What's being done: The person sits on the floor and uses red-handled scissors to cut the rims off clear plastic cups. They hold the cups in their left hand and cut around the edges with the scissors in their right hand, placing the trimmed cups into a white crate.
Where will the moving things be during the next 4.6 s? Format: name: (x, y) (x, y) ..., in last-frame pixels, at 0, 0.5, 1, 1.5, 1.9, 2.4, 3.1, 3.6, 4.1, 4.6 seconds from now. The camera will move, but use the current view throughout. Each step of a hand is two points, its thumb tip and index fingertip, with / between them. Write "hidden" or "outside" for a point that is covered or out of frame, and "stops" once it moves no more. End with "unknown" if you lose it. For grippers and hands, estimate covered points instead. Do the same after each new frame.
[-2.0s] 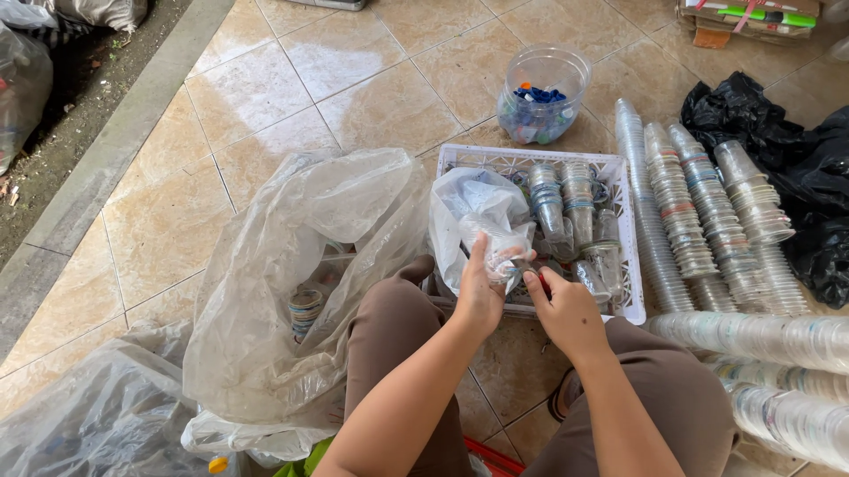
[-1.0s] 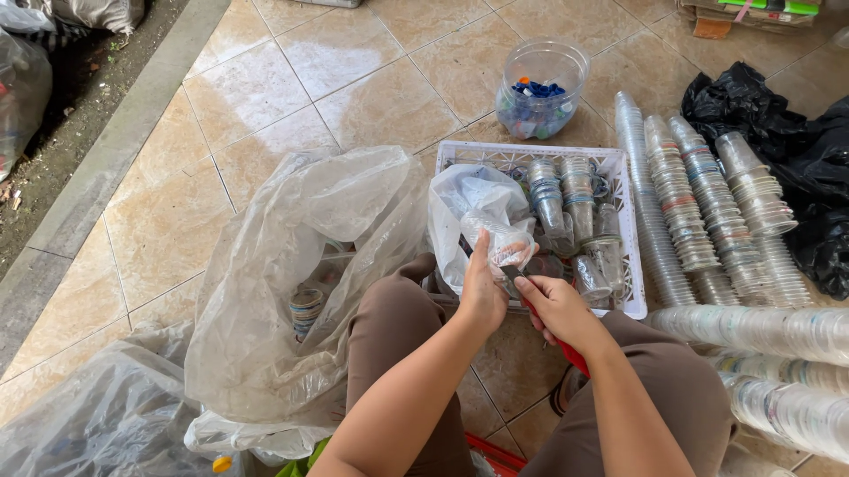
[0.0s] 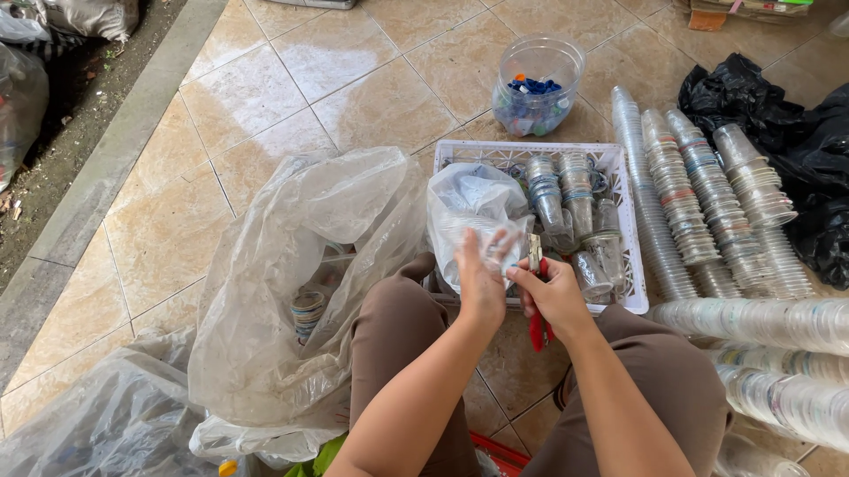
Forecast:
red-handled scissors: (537, 289) (517, 263) (523, 265) (544, 252) (577, 265) (582, 270) (578, 270) (646, 293) (637, 311) (571, 271)
clear plastic cup: (496, 246) (453, 231) (466, 230) (490, 233) (525, 253) (536, 274) (515, 270) (515, 281) (512, 277) (522, 274)
left hand: (464, 232)/(471, 234) (415, 222)/(460, 220) (439, 222)/(453, 229) (471, 224)/(479, 228) (506, 227)/(495, 230) (540, 249)/(548, 249) (518, 244)/(521, 245) (524, 258)/(523, 256) (517, 253)/(514, 253) (531, 246)/(529, 245)
right hand: (511, 271)/(516, 272) (491, 242)/(506, 235) (515, 230)/(516, 240) (515, 245)/(516, 241) (551, 259)/(554, 258) (557, 260)/(560, 253) (577, 248)/(571, 283) (568, 252)/(584, 291) (597, 237)/(587, 265) (539, 264)/(543, 253)

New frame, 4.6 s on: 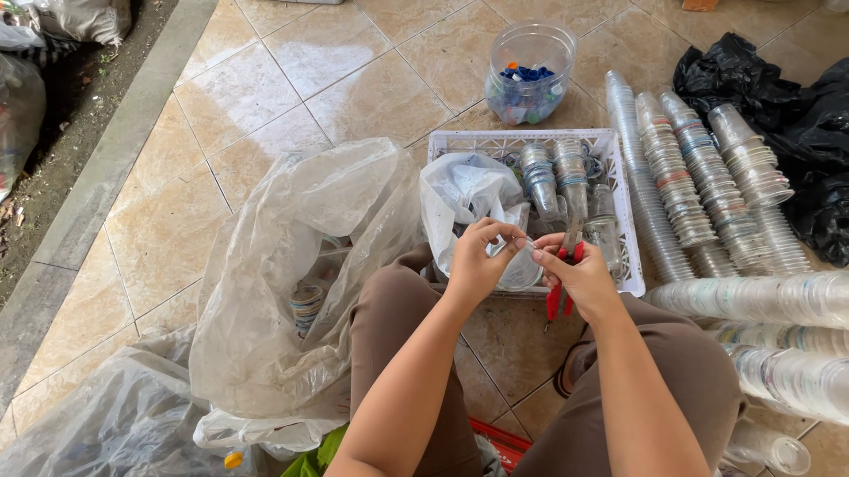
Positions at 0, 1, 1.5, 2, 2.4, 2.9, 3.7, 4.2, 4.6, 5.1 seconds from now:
red-handled scissors: (568, 261) (586, 258) (588, 264) (555, 282) (560, 284) (560, 290) (558, 290) (562, 290) (557, 291) (555, 291)
clear plastic cup: (517, 265) (537, 232) (511, 239) (493, 227) (495, 225) (497, 225) (496, 226) (490, 222) stops
left hand: (525, 237)/(523, 236) (507, 218)/(525, 242) (520, 231)/(521, 240) (511, 223)/(497, 221) (518, 226)/(498, 218) (521, 222)/(499, 217) (519, 222)/(498, 221) (494, 210)/(487, 214) (504, 214)/(488, 212) (504, 212)/(482, 211)
right hand: (535, 255)/(539, 244) (560, 238)/(565, 233) (566, 238)/(564, 236) (557, 242)/(549, 251) (557, 243)/(549, 253) (552, 243)/(540, 252) (551, 246)/(537, 255) (561, 244)/(548, 253) (551, 249)/(538, 258) (549, 250)/(538, 261)

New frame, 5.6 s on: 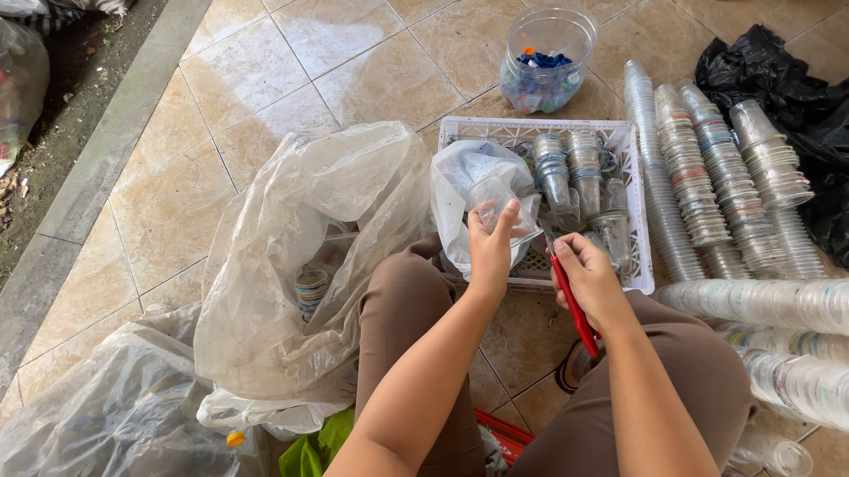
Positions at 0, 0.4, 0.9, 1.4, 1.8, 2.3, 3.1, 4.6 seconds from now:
left hand: (515, 200)/(494, 203) (519, 203)/(497, 205) (512, 200)/(486, 203) (504, 205)/(489, 211) (531, 209)/(501, 203) (519, 204)/(477, 202) (525, 207)/(497, 209) (515, 201)/(480, 201)

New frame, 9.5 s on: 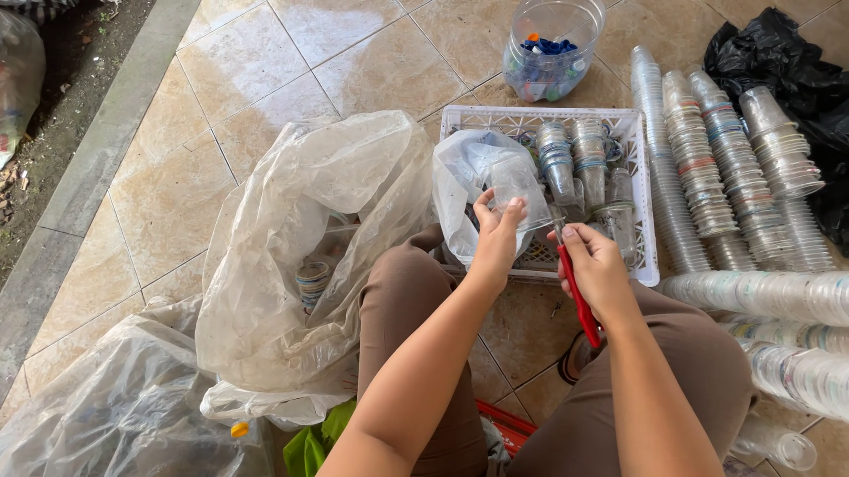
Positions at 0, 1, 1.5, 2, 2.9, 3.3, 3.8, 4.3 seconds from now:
red-handled scissors: (572, 278) (561, 282) (560, 280) (566, 280) (563, 281) (564, 278) (562, 276) (554, 280)
clear plastic cup: (515, 196) (493, 186) (499, 193) (503, 192) (498, 190) (502, 190) (499, 190) (494, 189)
left hand: (514, 200)/(492, 191) (511, 188)/(474, 187) (498, 197)/(473, 188) (525, 202)/(492, 187) (530, 196)/(483, 188) (541, 198)/(485, 186) (539, 202)/(479, 189) (527, 196)/(469, 187)
right hand: (570, 231)/(551, 237) (556, 233)/(539, 240) (554, 230)/(537, 239) (561, 233)/(547, 240) (556, 233)/(540, 240) (559, 228)/(542, 237) (558, 228)/(540, 237) (552, 231)/(535, 243)

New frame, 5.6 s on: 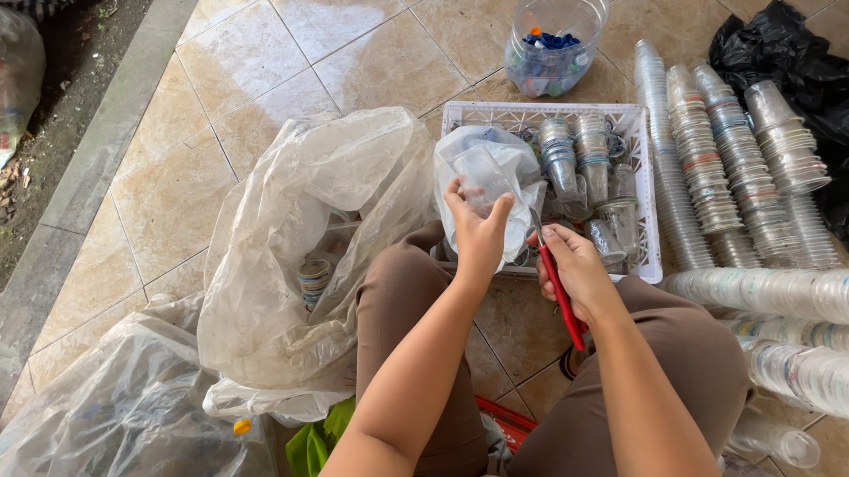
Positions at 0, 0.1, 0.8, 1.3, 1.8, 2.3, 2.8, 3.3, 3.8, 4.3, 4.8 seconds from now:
red-handled scissors: (552, 274) (546, 271) (557, 242) (569, 252) (608, 240) (612, 245) (607, 241) (602, 242) (595, 271) outside outside
clear plastic cup: (484, 183) (480, 185) (474, 199) (521, 220) (559, 220) (562, 225) (560, 232) (556, 237) (533, 211) outside outside
left hand: (509, 196)/(463, 181) (507, 198)/(459, 185) (469, 184)/(462, 192) (495, 194)/(508, 218) (522, 202)/(536, 195) (528, 205)/(530, 206) (527, 211)/(531, 212) (514, 227)/(499, 183) (567, 246)/(519, 170) (562, 232)/(526, 170) (521, 201)/(518, 177)
right hand: (547, 229)/(532, 239) (543, 226)/(527, 236) (589, 187)/(552, 197) (544, 220)/(552, 214) (586, 207)/(598, 210) (586, 215)/(598, 218) (581, 226)/(588, 219) (576, 228)/(581, 221) (602, 211)/(577, 204) outside outside

